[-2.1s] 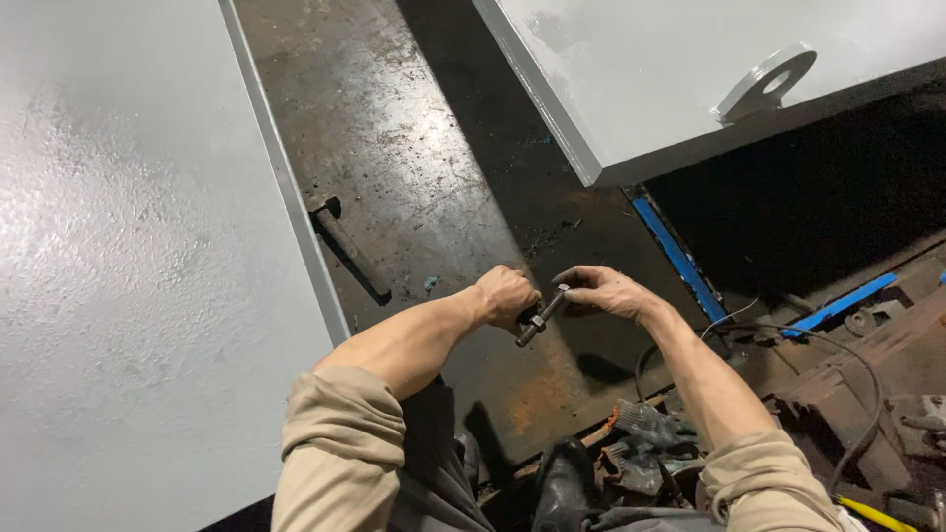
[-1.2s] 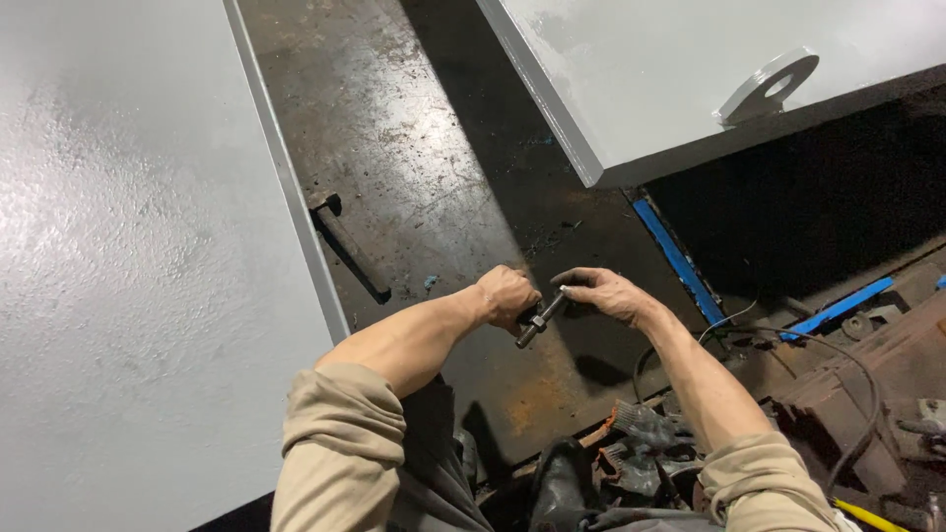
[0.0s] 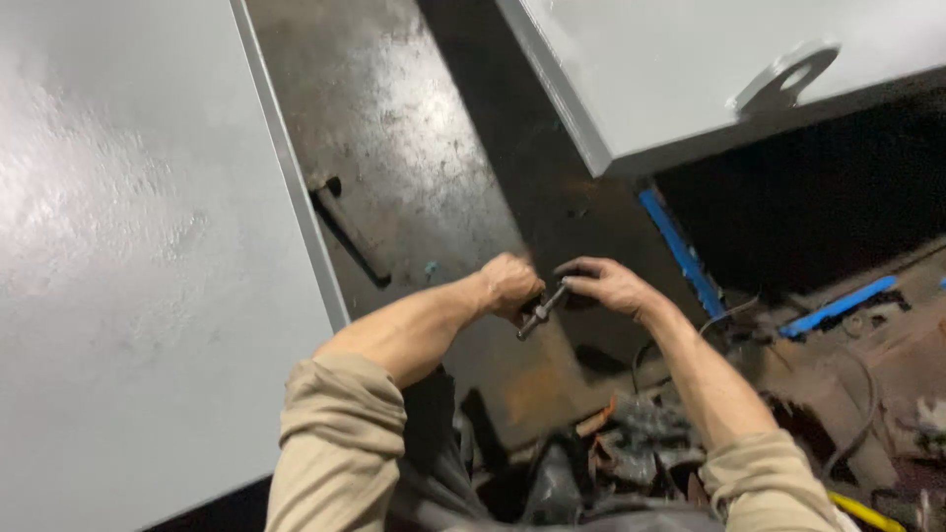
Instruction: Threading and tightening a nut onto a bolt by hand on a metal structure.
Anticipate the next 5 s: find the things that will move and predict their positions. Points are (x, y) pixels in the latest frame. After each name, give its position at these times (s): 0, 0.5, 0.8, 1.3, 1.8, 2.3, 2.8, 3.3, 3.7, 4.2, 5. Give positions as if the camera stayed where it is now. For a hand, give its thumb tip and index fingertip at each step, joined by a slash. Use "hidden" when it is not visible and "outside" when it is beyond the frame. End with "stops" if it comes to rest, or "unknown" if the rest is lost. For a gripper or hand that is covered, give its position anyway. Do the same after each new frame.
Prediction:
right hand: (569, 277)/(561, 273) (565, 275)/(557, 275) (566, 276)/(567, 288) (563, 287)/(556, 288) (560, 286)/(558, 294) (560, 292)/(552, 287) (560, 289)/(551, 288) (552, 285)/(551, 290) (553, 288)/(550, 291) (557, 284)/(557, 294) (559, 288)/(548, 285)

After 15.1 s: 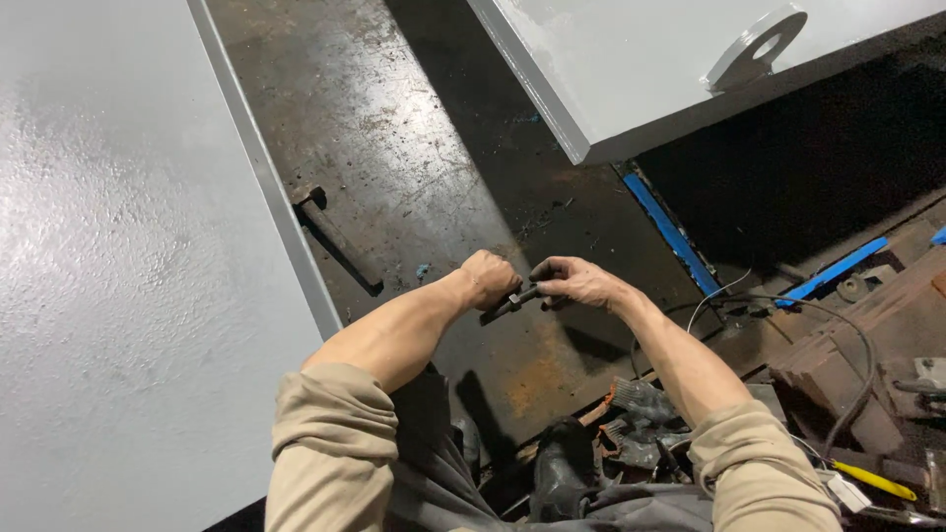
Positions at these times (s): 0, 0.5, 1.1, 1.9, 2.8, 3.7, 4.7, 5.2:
left hand: (502, 297)/(503, 292) (505, 298)/(502, 293) (508, 297)/(506, 294) (502, 294)/(505, 291) (507, 291)/(506, 291) (505, 291)/(500, 292) (507, 289)/(504, 285) (505, 271)/(500, 270)

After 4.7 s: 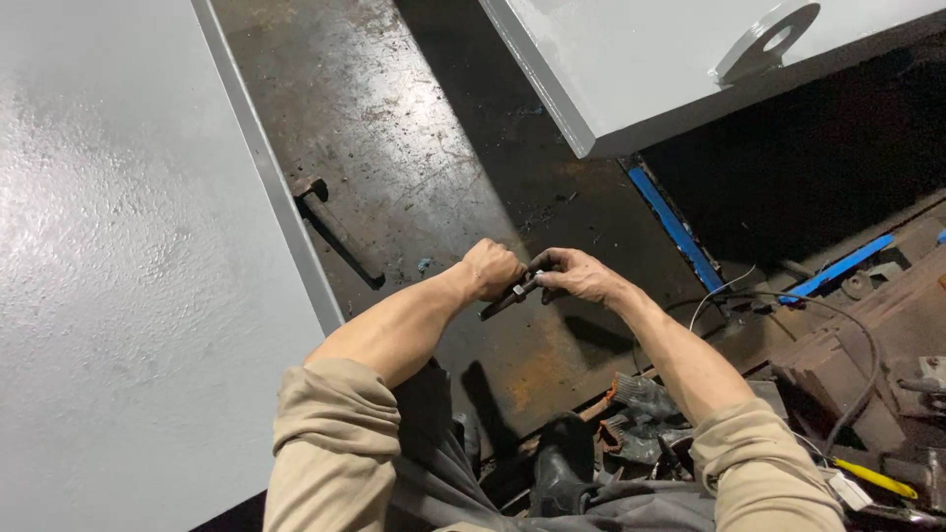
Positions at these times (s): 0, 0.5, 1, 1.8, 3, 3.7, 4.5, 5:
left hand: (510, 283)/(507, 279) (508, 265)/(504, 264) stops

